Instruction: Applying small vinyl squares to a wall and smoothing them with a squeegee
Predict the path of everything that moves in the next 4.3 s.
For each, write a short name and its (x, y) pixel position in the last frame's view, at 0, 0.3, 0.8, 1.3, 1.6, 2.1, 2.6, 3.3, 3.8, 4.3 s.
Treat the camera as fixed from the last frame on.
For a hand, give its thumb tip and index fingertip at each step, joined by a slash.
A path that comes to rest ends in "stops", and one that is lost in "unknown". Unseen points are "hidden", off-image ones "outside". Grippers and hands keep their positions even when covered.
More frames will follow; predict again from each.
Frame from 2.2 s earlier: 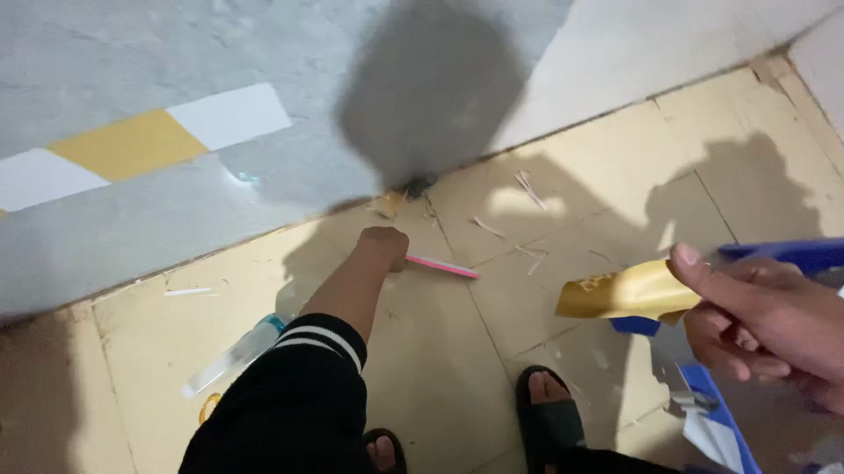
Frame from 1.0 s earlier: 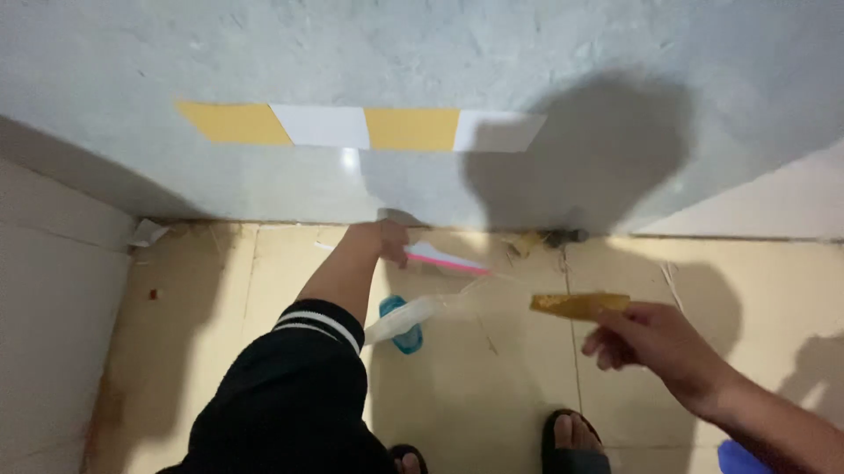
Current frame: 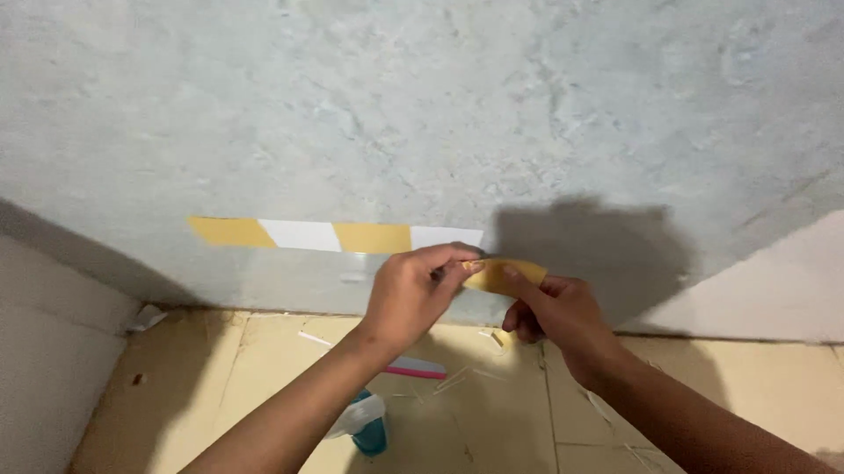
yellow vinyl square: (505, 275) (521, 282) (517, 291) (516, 277) (516, 276) (520, 275) stops
left hand: (472, 275)/(477, 262) (485, 280)/(497, 275) (486, 279)/(488, 276) (491, 274)/(486, 265) (488, 263)/(486, 265) (484, 261)/(491, 270) (477, 259)/(490, 273) (477, 259)/(492, 273) (480, 256)/(492, 274) (481, 254)/(488, 280)
right hand: (508, 273)/(507, 305) (531, 295)/(517, 280) (548, 298)/(545, 288) (534, 265)/(538, 280) (540, 266)/(542, 271) (544, 263)/(548, 278) (546, 260)/(547, 278) (545, 262)/(547, 274) stops

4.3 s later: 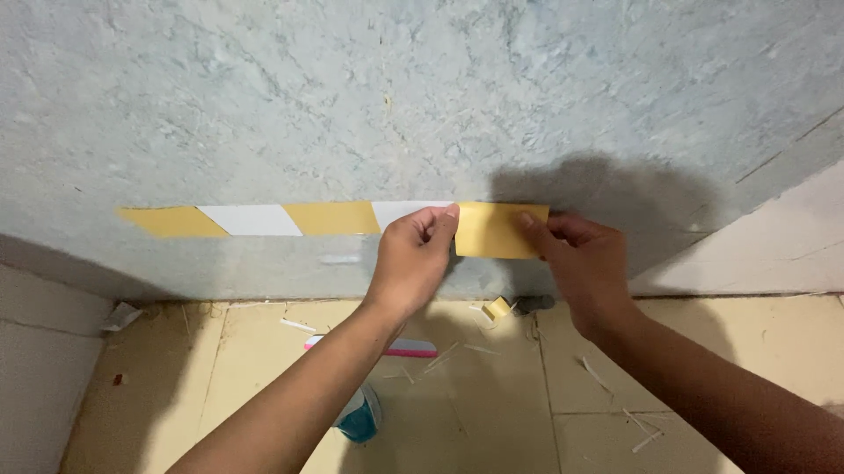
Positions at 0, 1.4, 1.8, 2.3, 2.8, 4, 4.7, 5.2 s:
left hand: (451, 214)/(461, 244) (458, 211)/(458, 239) (453, 200)/(439, 198) (457, 199)/(443, 177) (457, 202)/(445, 178) (460, 201)/(452, 175) (460, 193)/(450, 172) (458, 190)/(449, 174)

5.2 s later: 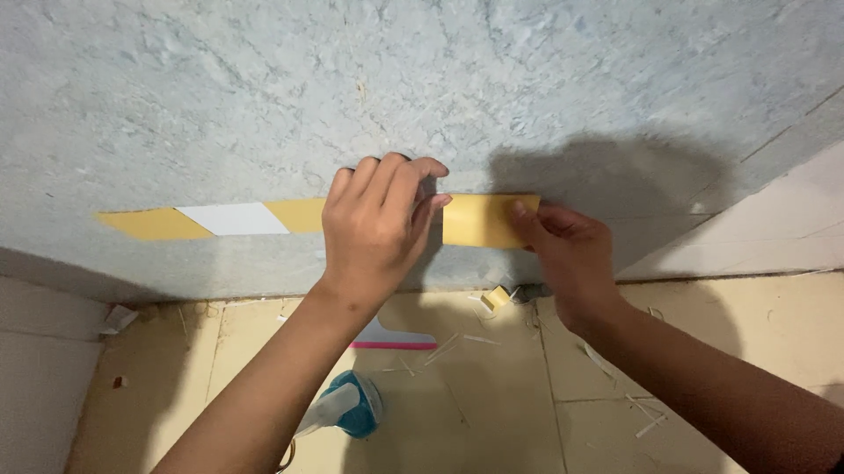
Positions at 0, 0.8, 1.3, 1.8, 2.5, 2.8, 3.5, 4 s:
yellow vinyl square: (489, 221) (489, 221) (492, 221) (493, 224) (497, 225) (507, 214) (484, 222) (486, 215)
left hand: (449, 186)/(438, 169) (443, 191)/(440, 174) (453, 185)/(441, 172) (473, 184)/(449, 174) (515, 182)/(485, 163) (528, 184)/(505, 159) (442, 244)/(404, 250) (308, 351)/(315, 324)
right hand: (517, 207)/(514, 220) (515, 203)/(514, 219) (514, 206)/(514, 221) (515, 208)/(512, 227) (514, 218)/(503, 225) (504, 237)/(500, 224) (506, 236)/(503, 231) (497, 231)/(517, 226)

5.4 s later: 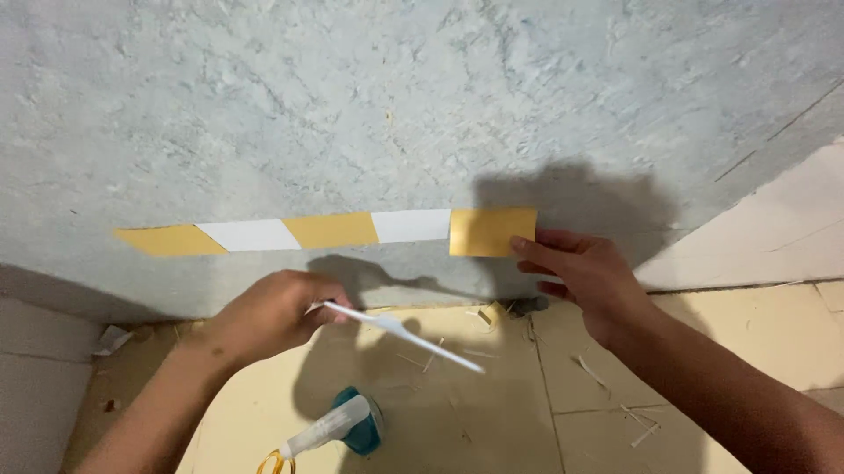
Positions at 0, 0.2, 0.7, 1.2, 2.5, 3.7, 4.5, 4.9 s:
white squeegee with pink blade: (390, 327) (429, 303) (453, 255) (498, 253) (506, 244) stops
yellow vinyl square: (492, 232) (495, 232) (487, 262) stops
left hand: (337, 317)/(340, 321) (361, 284)/(370, 291) (378, 257)/(410, 226) (416, 263)/(427, 243) (428, 251)/(426, 254) (433, 255)/(424, 261) (429, 251)/(421, 259) (429, 249)/(421, 257)
right hand: (522, 225)/(525, 240) (506, 248)/(514, 262) (614, 212)/(518, 264) (575, 241)/(554, 258) (578, 234)/(569, 257) (580, 229)/(568, 250) stops

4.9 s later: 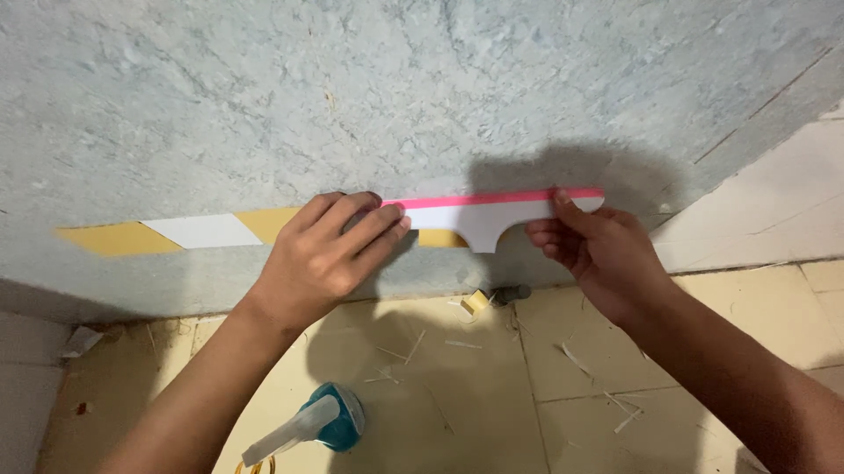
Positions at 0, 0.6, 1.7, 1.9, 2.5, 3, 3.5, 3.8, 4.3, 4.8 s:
left hand: (401, 222)/(393, 231) (399, 213)/(402, 214) (385, 225)/(407, 204) (402, 209)/(404, 217) (406, 214)/(400, 223) stops
right hand: (565, 192)/(549, 219) (571, 181)/(554, 203) (572, 194)/(550, 205) (567, 190)/(549, 215) (572, 194)/(554, 221) (567, 183)/(556, 216) (578, 177)/(554, 204) stops

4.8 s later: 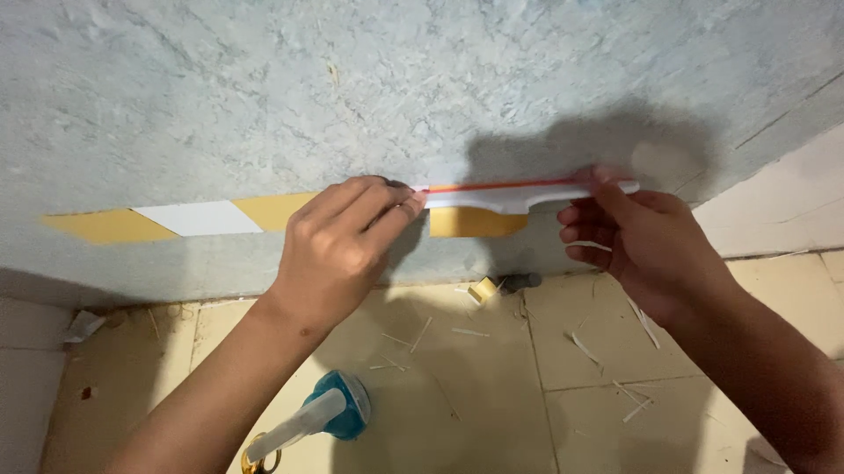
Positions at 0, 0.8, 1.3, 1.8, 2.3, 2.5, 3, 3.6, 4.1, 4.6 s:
right hand: (602, 175)/(573, 196) (600, 173)/(573, 206) (602, 174)/(572, 206) (603, 176)/(573, 210) (602, 175)/(574, 212) (601, 177)/(572, 211) (600, 175)/(572, 210) (593, 176)/(567, 213) stops

